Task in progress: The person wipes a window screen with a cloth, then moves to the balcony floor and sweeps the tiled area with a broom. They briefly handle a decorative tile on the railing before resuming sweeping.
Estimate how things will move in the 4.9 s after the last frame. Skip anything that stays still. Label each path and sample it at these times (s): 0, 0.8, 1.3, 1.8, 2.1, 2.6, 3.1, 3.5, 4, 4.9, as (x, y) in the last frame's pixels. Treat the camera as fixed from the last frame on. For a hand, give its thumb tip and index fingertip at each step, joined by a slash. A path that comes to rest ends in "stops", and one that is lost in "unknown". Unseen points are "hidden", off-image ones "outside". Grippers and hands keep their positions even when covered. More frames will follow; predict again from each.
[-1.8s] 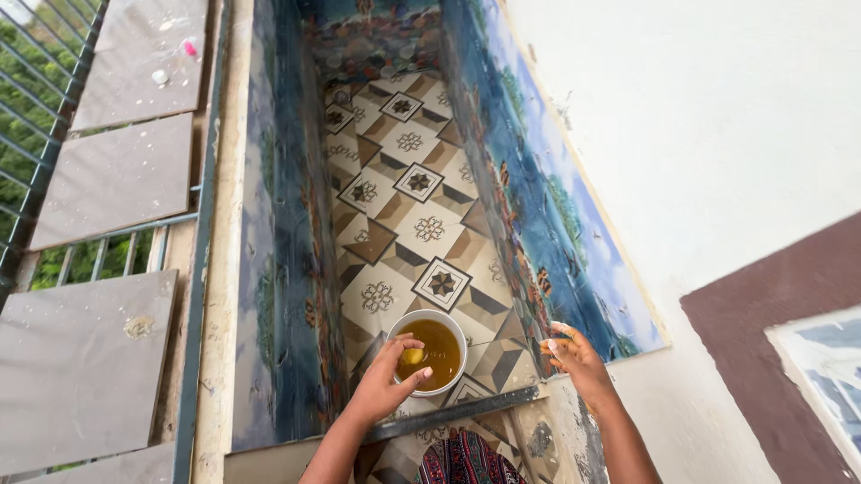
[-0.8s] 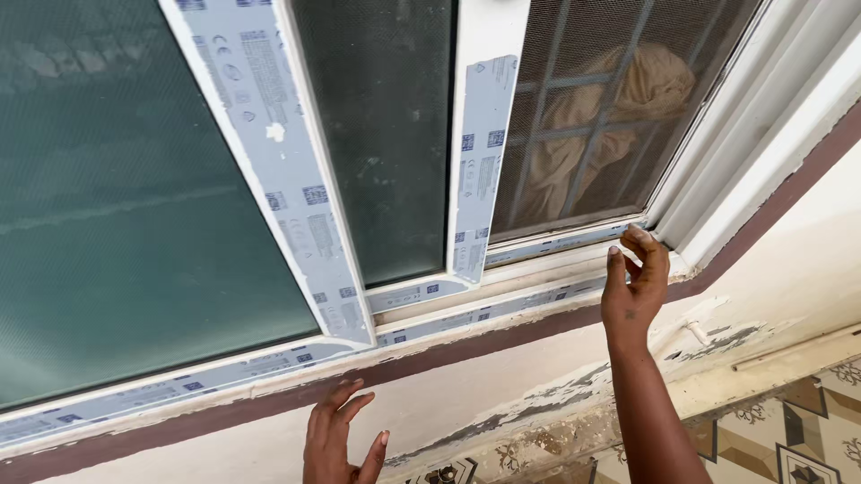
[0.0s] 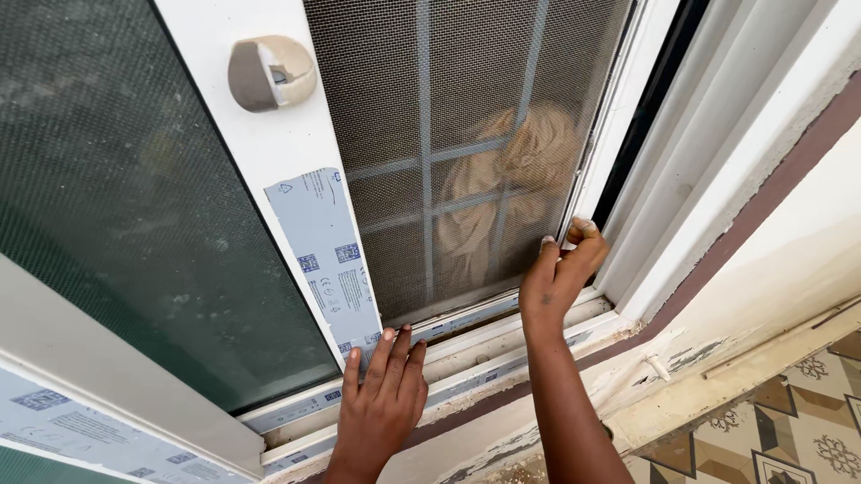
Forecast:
stained beige cloth: (509, 181) (509, 181) (505, 168) (515, 168) (528, 154) (525, 154) (529, 155) (519, 137) (549, 151) (653, 196)
left hand: (420, 376)/(418, 347) (418, 384)/(422, 360) (422, 380)/(424, 357) (421, 381)/(420, 362) (421, 379)/(420, 360) (422, 383)/(420, 363) (435, 382)/(438, 363) (489, 327)/(492, 279) (491, 319)/(506, 284) (491, 321)/(497, 284)
right hand: (552, 241)/(572, 223) (656, 97)/(638, 69) (582, 26)/(559, 33) (584, 23)/(559, 32) outside/(597, 6) (648, 21)/(622, 16) (651, 6)/outside outside (644, 6)/(636, 1) (672, 272)/(674, 244)

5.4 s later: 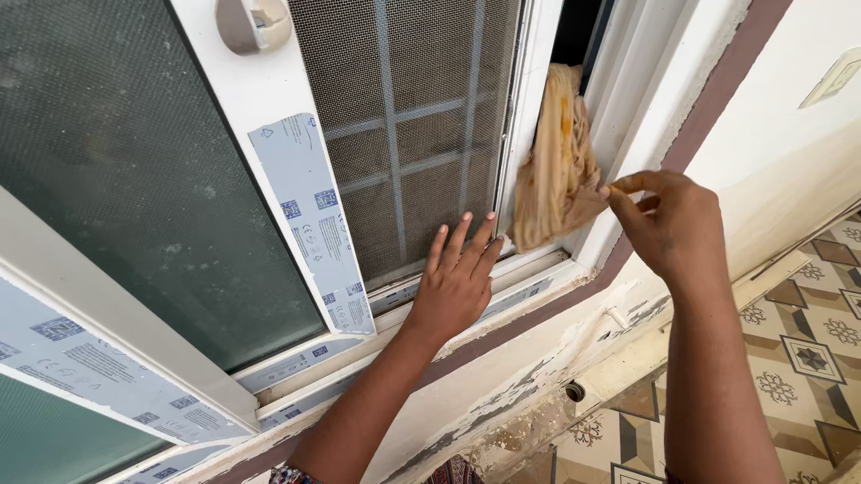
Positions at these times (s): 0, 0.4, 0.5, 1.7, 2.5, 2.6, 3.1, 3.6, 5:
white-framed sliding mesh window screen: (417, 141) (403, 128) (400, 126) (399, 150) (382, 167) (384, 164) (409, 170) (443, 155) hidden
stained beige cloth: (558, 161) (549, 162) (545, 159) (740, 401) (635, 364) (635, 362) (616, 350) (501, 381) outside
left hand: (485, 273)/(498, 240) (511, 225)/(533, 198) (505, 222)/(524, 196) (509, 218)/(501, 166) (512, 204)/(507, 154) (519, 201)/(516, 151) (559, 199)/(552, 141) (503, 414)/(487, 364) unknown
right hand: (611, 198)/(623, 186) (546, 123)/(574, 109) (541, 126)/(568, 120) (849, 348)/(828, 337) (708, 340)/(693, 334) (696, 334)/(683, 327) (670, 322)/(654, 306) (521, 356)/(497, 342) outside

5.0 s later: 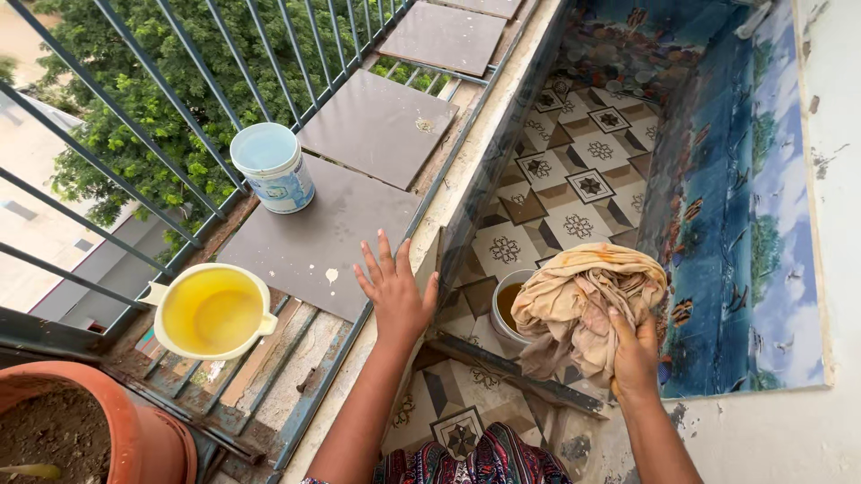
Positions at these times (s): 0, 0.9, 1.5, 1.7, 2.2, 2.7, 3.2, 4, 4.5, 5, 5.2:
stained beige cloth: (588, 307) (455, 144) (407, 159) hidden hidden hidden hidden hidden hidden hidden hidden
left hand: (436, 277)/(407, 242) (387, 270)/(353, 252) (396, 396)/(367, 365) outside outside unknown
right hand: (615, 308)/(622, 289) (410, 202)/(398, 184) (416, 195)/(403, 170) (364, 232)/(350, 209) outside unknown

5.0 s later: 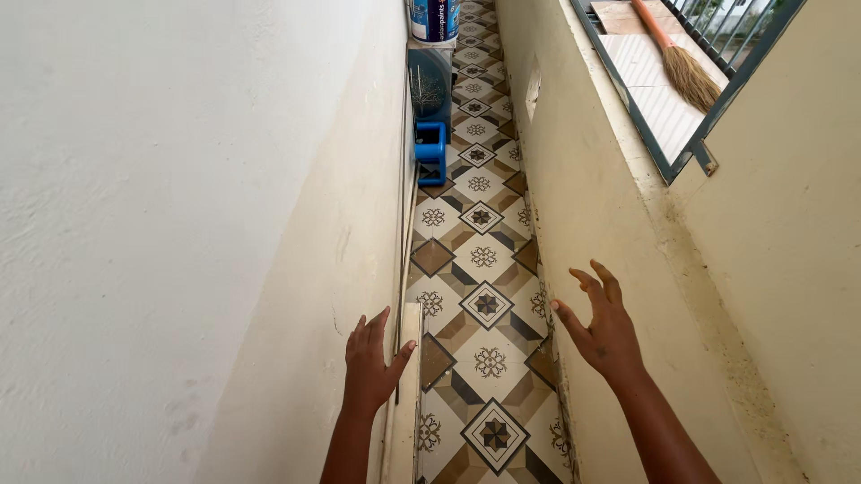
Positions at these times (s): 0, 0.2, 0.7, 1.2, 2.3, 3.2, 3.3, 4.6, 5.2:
left hand: (413, 341)/(385, 307) (461, 265)/(445, 232) (507, 115)/(486, 97) (445, 75)/(421, 63) outside outside outside outside outside
right hand: (553, 305)/(574, 270) (563, 257)/(603, 213) (577, 73)/(597, 58) (514, 31)/outside outside outside outside outside outside

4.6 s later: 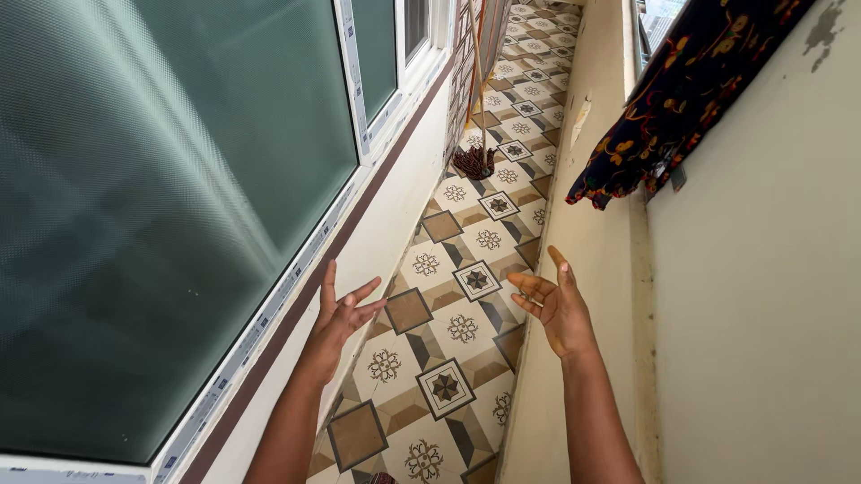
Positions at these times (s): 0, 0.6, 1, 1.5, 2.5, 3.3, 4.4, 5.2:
brown string mop with wooden handle: (479, 94) (479, 94) (479, 94) (479, 94) (499, 35) outside outside outside
left hand: (356, 298)/(338, 264) (420, 177)/(420, 161) (473, 95)/(473, 75) (470, 57)/(462, 45) (494, 17)/(493, 25) outside outside outside
right hand: (565, 267)/(547, 250) (537, 145)/(544, 136) (574, 77)/(580, 71) (543, 46)/(555, 19) (552, 21)/(554, 19) outside outside outside

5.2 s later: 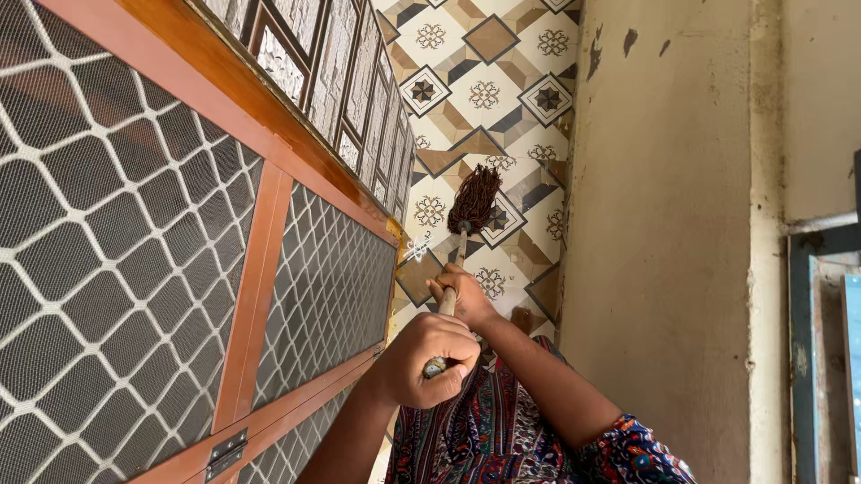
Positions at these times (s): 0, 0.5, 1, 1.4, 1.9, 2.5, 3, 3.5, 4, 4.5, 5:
brown string mop with wooden handle: (456, 269) (519, 173) (586, 160) (592, 139) (578, 148) (507, 157) (505, 181) (479, 353) outside outside outside
left hand: (461, 380)/(447, 373) (513, 283)/(514, 286) (490, 240)/(493, 252) (564, 237)/(564, 248) (487, 215)/(494, 227) (495, 277)/(494, 287) (479, 299)/(484, 304) (412, 423)/(416, 433) outside outside outside
right hand: (427, 286)/(444, 295) (469, 239)/(482, 245) (487, 248)/(498, 261) (532, 205)/(544, 215) (498, 217)/(511, 230) (446, 249)/(465, 249) (448, 259)/(470, 260) (451, 344)/(470, 350) (367, 445)/(386, 443) outside outside

